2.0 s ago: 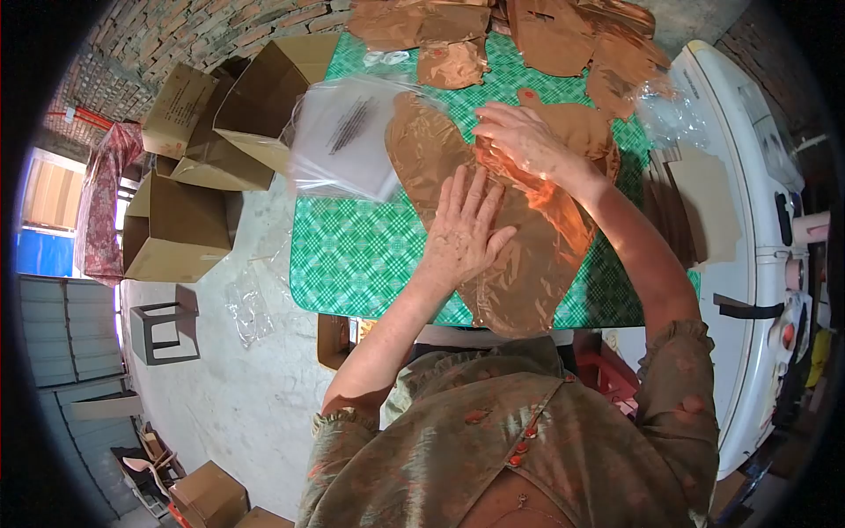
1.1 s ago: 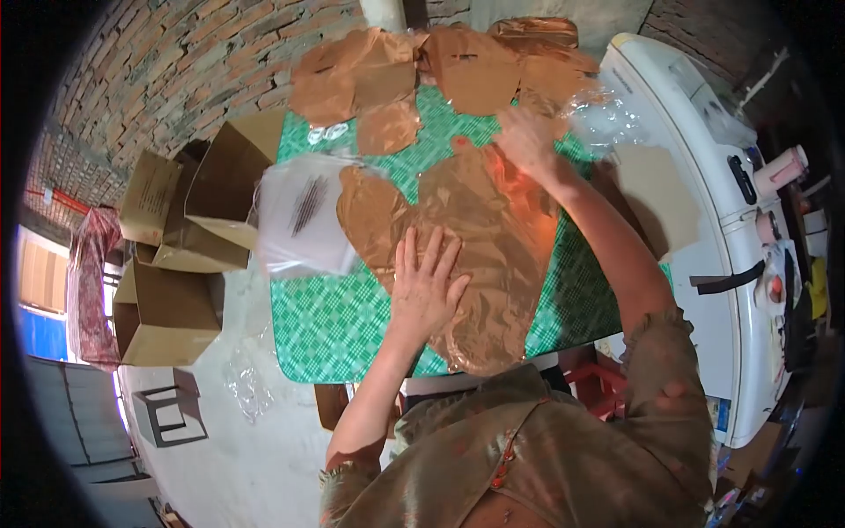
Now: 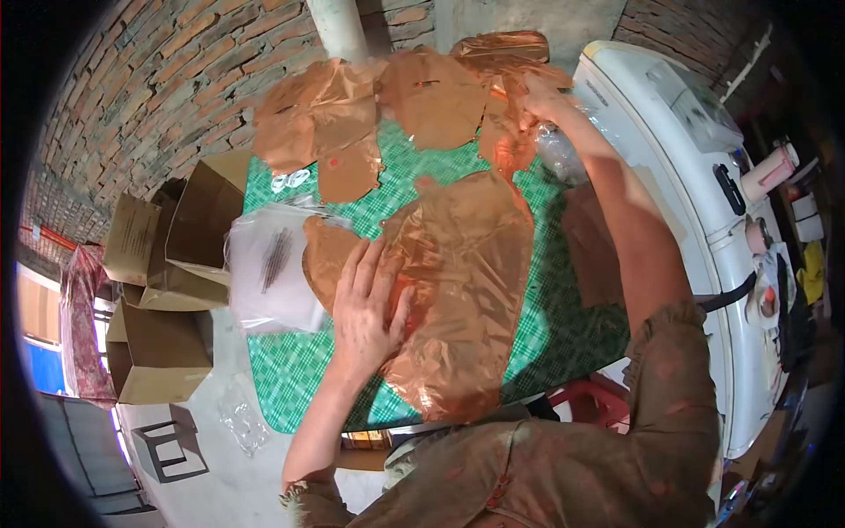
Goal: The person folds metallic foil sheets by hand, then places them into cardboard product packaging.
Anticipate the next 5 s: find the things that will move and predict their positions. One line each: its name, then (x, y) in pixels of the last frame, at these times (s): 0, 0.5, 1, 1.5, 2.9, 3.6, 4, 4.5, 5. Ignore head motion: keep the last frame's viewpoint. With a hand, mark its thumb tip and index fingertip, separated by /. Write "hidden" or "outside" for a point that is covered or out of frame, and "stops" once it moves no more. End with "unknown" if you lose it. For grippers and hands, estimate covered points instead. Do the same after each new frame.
copper foil sheet: (515, 119) (512, 117) (514, 120) (515, 118) (441, 56) (319, 85) (290, 150) (284, 453) (345, 418)
left hand: (404, 289)/(398, 257) (472, 142)/(470, 118) (508, 95)/(504, 82) (496, 94)/(500, 99) (346, 12)/(356, 15) outside unknown
right hand: (515, 93)/(518, 84) (513, 91)/(530, 87) (501, 86)/(507, 83) (523, 88)/(535, 90) (506, 109)/(505, 95) (414, 107)/(391, 79) (443, 114)/(400, 110) (346, 329)/(318, 347) (462, 255)/(452, 256)

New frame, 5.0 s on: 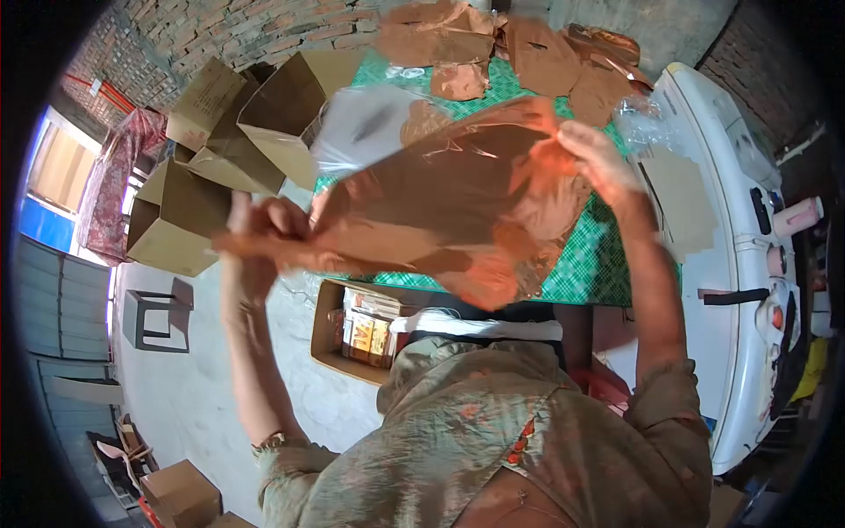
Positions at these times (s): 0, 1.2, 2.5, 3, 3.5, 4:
copper foil sheet: (442, 198) (527, 216) (516, 216) (518, 217) (521, 212) (520, 199)
left hand: (236, 194)/(278, 226) (479, 302)/(474, 313) (467, 296)/(460, 286) stops
right hand: (559, 131)/(549, 135) (546, 113)/(554, 113) (527, 115)/(536, 116) (536, 106)/(543, 109) (534, 110)/(541, 114) (513, 108)/(522, 107)

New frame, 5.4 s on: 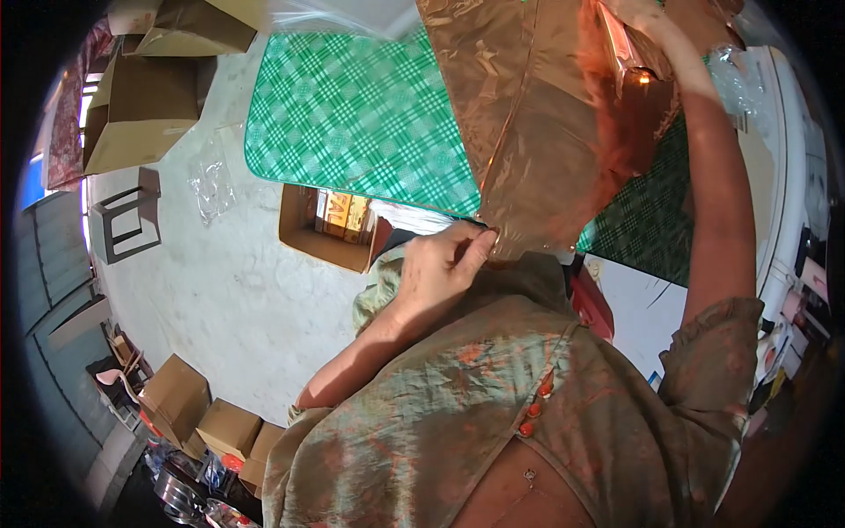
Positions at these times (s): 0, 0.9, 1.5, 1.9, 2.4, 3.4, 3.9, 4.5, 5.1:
copper foil sheet: (574, 119) (572, 126) (584, 126) (584, 124) (588, 107) (590, 100) (588, 106) stops
left hand: (487, 236)/(477, 241) (487, 229)/(479, 198) (486, 227)/(482, 200) (483, 228)/(482, 205) (484, 232)/(486, 213) (526, 192)/(538, 140) (523, 190)/(540, 142) stops
right hand: outside outside (537, 241)/(533, 184) (542, 242)/(539, 185) (533, 241)/(535, 184) (541, 235)/(538, 184) (561, 103)/(553, 61) (558, 55)/(535, 20) (551, 58)/(554, 21)

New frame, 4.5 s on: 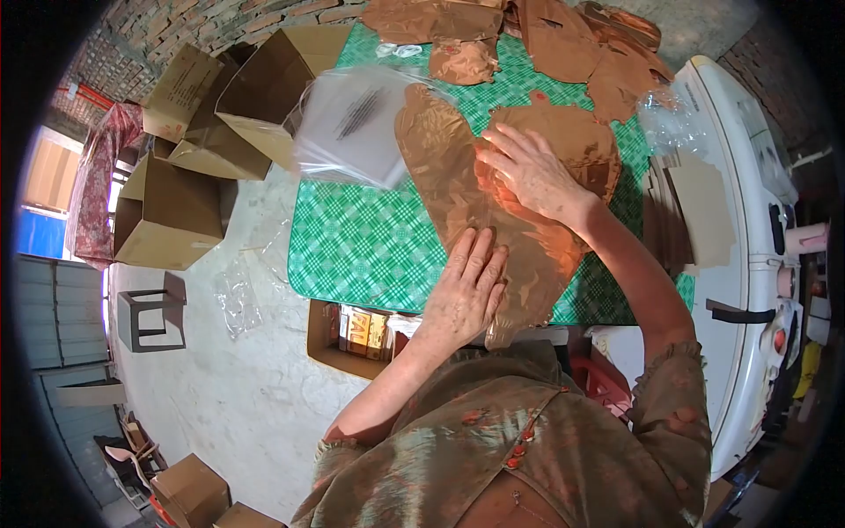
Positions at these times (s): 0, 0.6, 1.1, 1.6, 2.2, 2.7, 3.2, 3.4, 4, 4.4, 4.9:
copper foil sheet with side flap: (446, 165) (446, 165) (446, 165) (448, 173) (446, 176) (479, 169) (486, 167) (491, 164) (496, 162) (497, 162) (512, 170)
left hand: (499, 285)/(502, 247) (497, 283)/(499, 246) (497, 283)/(499, 246) (445, 224)/(420, 196) (443, 182)/(421, 182) (484, 175)/(478, 131) (494, 193)/(499, 156) (507, 190)/(495, 162) (517, 202)/(505, 171) (520, 206)/(511, 170) (520, 205)/(518, 166)
right hand: (508, 175)/(486, 152) (504, 178)/(501, 147) (496, 183)/(495, 144) (495, 183)/(493, 144) (494, 180)/(493, 143) (495, 183)/(499, 142) (506, 181)/(502, 146) (506, 183)/(502, 143) (520, 168)/(515, 127) (523, 169)/(530, 121) (548, 148)/(568, 114)

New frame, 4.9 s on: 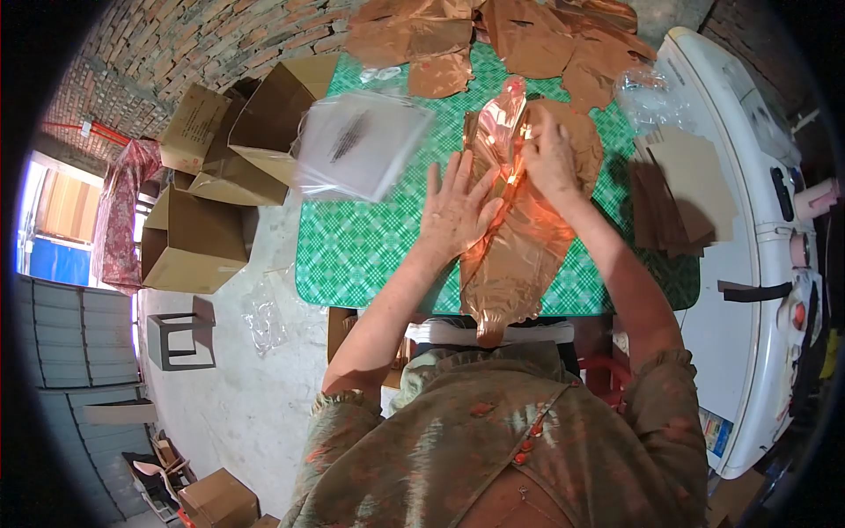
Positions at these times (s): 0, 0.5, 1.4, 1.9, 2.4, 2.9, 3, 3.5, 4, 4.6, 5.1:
copper foil sheet with side flap: (499, 172) (497, 191) (502, 209) (514, 197) (514, 197) (514, 197) (514, 197) (514, 197) (514, 197) (522, 191) (518, 188)
left hand: (499, 203)/(493, 166) (496, 202)/(483, 161) (512, 185)/(494, 139) (501, 241)/(502, 193) (515, 229)/(510, 174) (526, 171)/(507, 128) (525, 172)/(509, 131) (527, 178)/(519, 143) (528, 179)/(524, 145) (523, 175)/(520, 145) (524, 174)/(513, 143)
right hand: (521, 145)/(537, 109) (491, 165)/(486, 138) (501, 171)/(495, 145) (494, 166)/(485, 134) (492, 173)/(485, 134) (500, 168)/(495, 132) (509, 156)/(508, 123) (575, 124)/(589, 113) (562, 96)/(577, 107) (569, 113)/(567, 101) (538, 134)/(537, 107)

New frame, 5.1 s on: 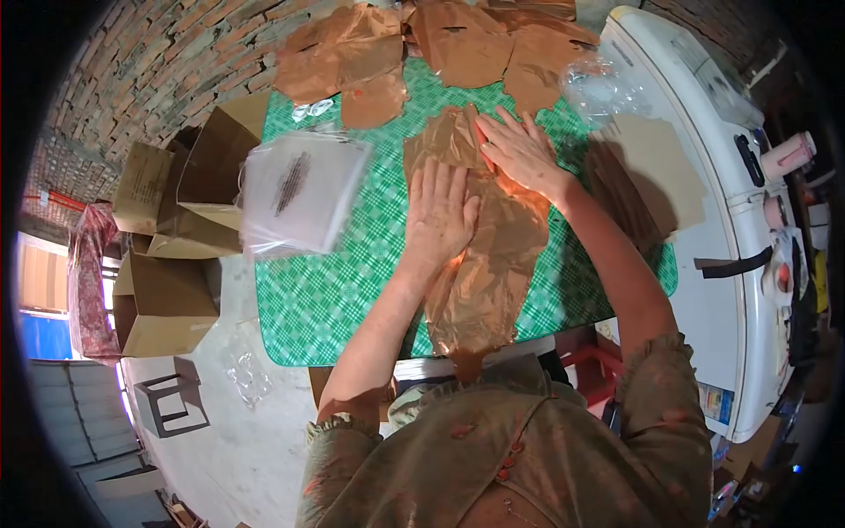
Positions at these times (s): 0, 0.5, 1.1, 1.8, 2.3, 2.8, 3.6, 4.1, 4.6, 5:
right hand: (485, 149)/(480, 119) (472, 160)/(468, 125) (472, 164)/(466, 131) (466, 174)/(460, 139) (467, 172)/(460, 141) (474, 135)/(463, 108) (494, 191)/(490, 155) (485, 202)/(485, 162) (479, 162)/(476, 134) (486, 131)/(492, 116)

